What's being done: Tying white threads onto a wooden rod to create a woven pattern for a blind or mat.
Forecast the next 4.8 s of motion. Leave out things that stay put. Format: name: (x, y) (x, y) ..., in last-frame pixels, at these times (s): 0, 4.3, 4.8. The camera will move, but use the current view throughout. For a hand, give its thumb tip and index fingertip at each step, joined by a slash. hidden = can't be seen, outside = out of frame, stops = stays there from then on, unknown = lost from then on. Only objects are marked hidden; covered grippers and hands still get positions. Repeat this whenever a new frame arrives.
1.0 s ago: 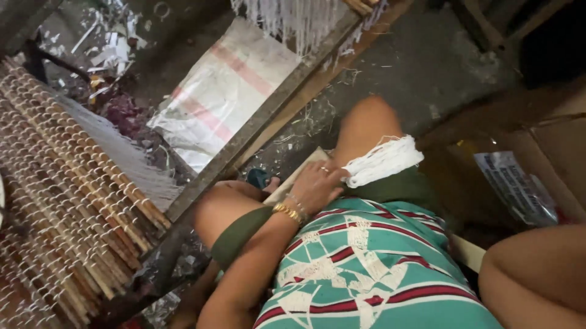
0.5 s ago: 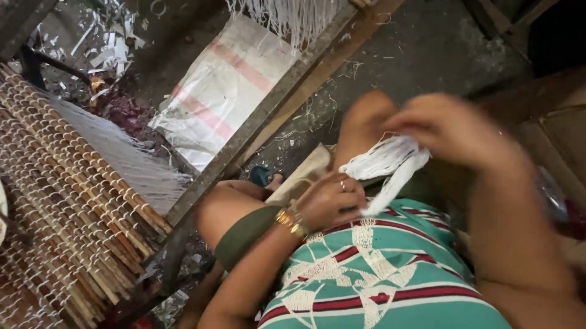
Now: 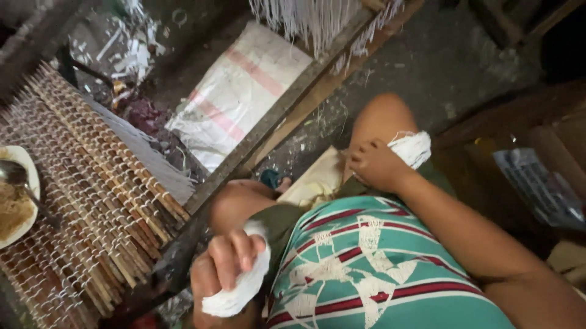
long wooden rod: hidden (377, 152) (333, 139)
bundle of white threads: (409, 151) (362, 169) (373, 150)
thick hank of white threads: (240, 283) outside outside
left hand: (211, 284)/(223, 296) (260, 162)/(261, 159) (368, 154)/(368, 136)
right hand: (354, 173)/(354, 169) (395, 160)/(381, 136) (386, 133)/(370, 121)

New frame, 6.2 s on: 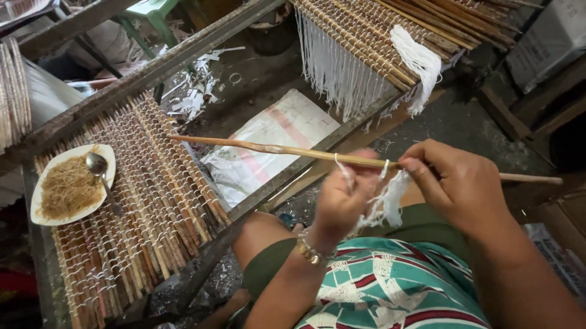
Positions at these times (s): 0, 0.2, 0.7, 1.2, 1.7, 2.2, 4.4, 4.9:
long wooden rod: (364, 162) (364, 160) (376, 164) (379, 159) (380, 162) (381, 158) hidden hidden
bundle of white threads: (392, 196) (395, 185) (388, 194) (387, 189) (391, 197) (399, 190) hidden hidden
left hand: (370, 177)/(369, 160) (380, 183)/(383, 182) (373, 177)/(381, 176) (359, 173)/(360, 157) (366, 175)/(375, 172) (328, 166)/(335, 164) (297, 170)/(314, 177) (358, 108)/(358, 68)
right hand: (407, 164)/(405, 167) (396, 175)/(406, 164) (408, 168)/(398, 162) (421, 166)/(402, 154) (394, 170)/(412, 165) (410, 165)/(420, 162) unknown

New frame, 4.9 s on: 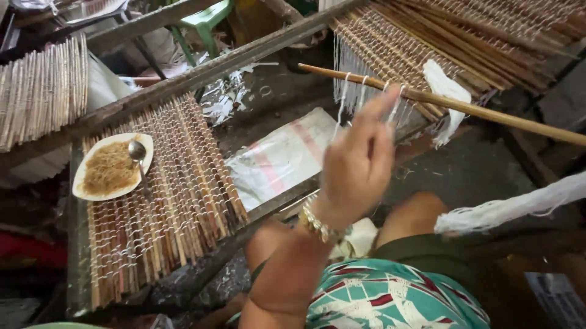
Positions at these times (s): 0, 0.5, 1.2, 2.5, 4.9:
long wooden rod: hidden (464, 129) (420, 142) (407, 143) hidden
bundle of white threads: hidden (513, 210) (439, 189) (429, 195) hidden
left hand: (387, 127)/(392, 91) (450, 170)/(460, 161) (433, 159)/(441, 159) (389, 148)/(407, 152) (445, 166)/(458, 166)

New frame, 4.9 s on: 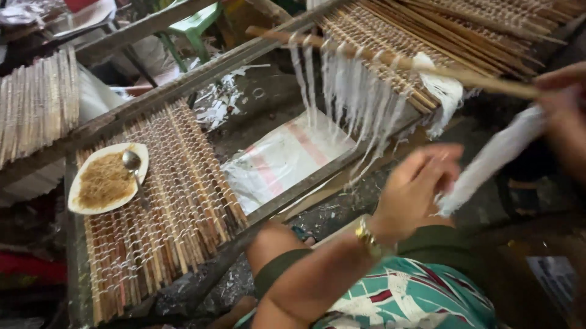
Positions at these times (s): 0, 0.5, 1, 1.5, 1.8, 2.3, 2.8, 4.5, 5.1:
long wooden rod: hidden (379, 114) (362, 118) (357, 116) (349, 117) (362, 123) (358, 120) (426, 31) (356, 111)
bundle of white threads: hidden (448, 192) (458, 181) (451, 198) (442, 191) (441, 189) (441, 186) (494, 153) (454, 189)
left hand: (442, 159)/(454, 158) (465, 155)/(459, 140) (454, 164)/(455, 157) (418, 146)/(428, 153) (413, 153)/(415, 148) (433, 156)/(438, 163) (432, 158)/(443, 158) (327, 176)/(339, 189) (433, 132)/(454, 132)

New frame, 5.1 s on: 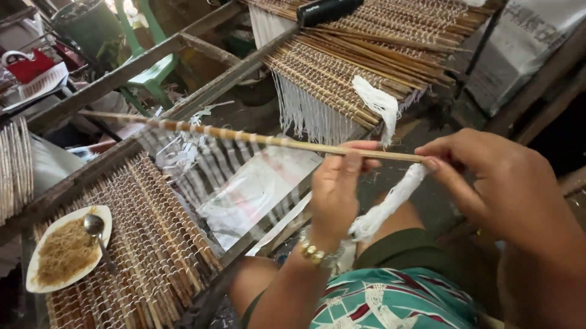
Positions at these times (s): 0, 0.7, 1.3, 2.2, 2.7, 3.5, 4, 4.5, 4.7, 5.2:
long wooden rod: (293, 143) (275, 137) (276, 145) (262, 148) (262, 151) (276, 145) (286, 148) (294, 146) (290, 148) (297, 141)
bundle of white threads: (394, 199) (406, 201) (405, 204) (406, 194) (395, 209) (408, 200) (402, 202) (415, 202) (411, 203) (398, 203)
left hand: (360, 153)/(381, 148) (399, 183)/(404, 177) (383, 176)/(388, 182) (401, 189)/(402, 181) (401, 193)/(403, 184) (398, 191)/(396, 184) (368, 173)/(377, 169) (333, 168)/(339, 167) (347, 170)/(339, 167) (307, 161)/(317, 179)
right hand: (430, 164)/(422, 155) (418, 173)/(421, 163) (408, 176)/(421, 166) (422, 174)/(416, 162) (418, 177)/(413, 163) (417, 167)/(421, 165) (410, 168)/(422, 171) (433, 166)/(430, 164) (429, 165)/(428, 164) (414, 164)/(422, 162)

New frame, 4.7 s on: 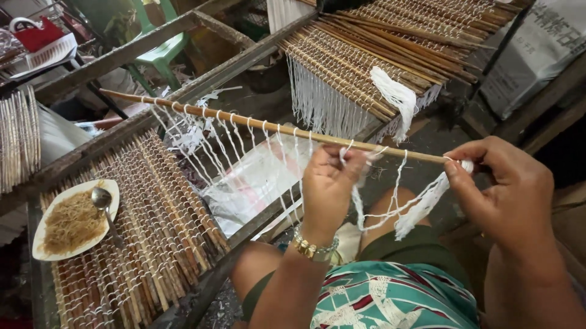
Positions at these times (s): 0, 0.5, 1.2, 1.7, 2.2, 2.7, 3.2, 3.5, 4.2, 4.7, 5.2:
long wooden rod: (307, 134) (314, 128) (352, 103) (343, 57) (309, 115) (273, 114) (253, 127) (206, 122) (198, 126) (207, 116) (210, 116)
bundle of white threads: (428, 198) (400, 207) (475, 148) (489, 153) (462, 145) (454, 156) (483, 140) (468, 173) (422, 232) stops
left hand: (365, 160)/(356, 157) (325, 148)/(334, 168) (324, 209)/(331, 225) (362, 265)/(367, 258) (409, 147)/(415, 153) (419, 165)/(423, 160) (389, 153)/(400, 147) (311, 140)/(322, 141) (302, 147)/(314, 145) (375, 159)/(379, 152) (361, 157)/(366, 159)
right hand: (451, 161)/(450, 160) (435, 159)/(442, 157) (451, 109)/(468, 109) (494, 84)/(507, 81) (451, 142)/(448, 130) (444, 146)/(436, 136) (426, 164)/(416, 153) (544, 143)/(534, 132) (386, 208)/(386, 202) (398, 163)/(383, 148) (421, 153)/(411, 145)

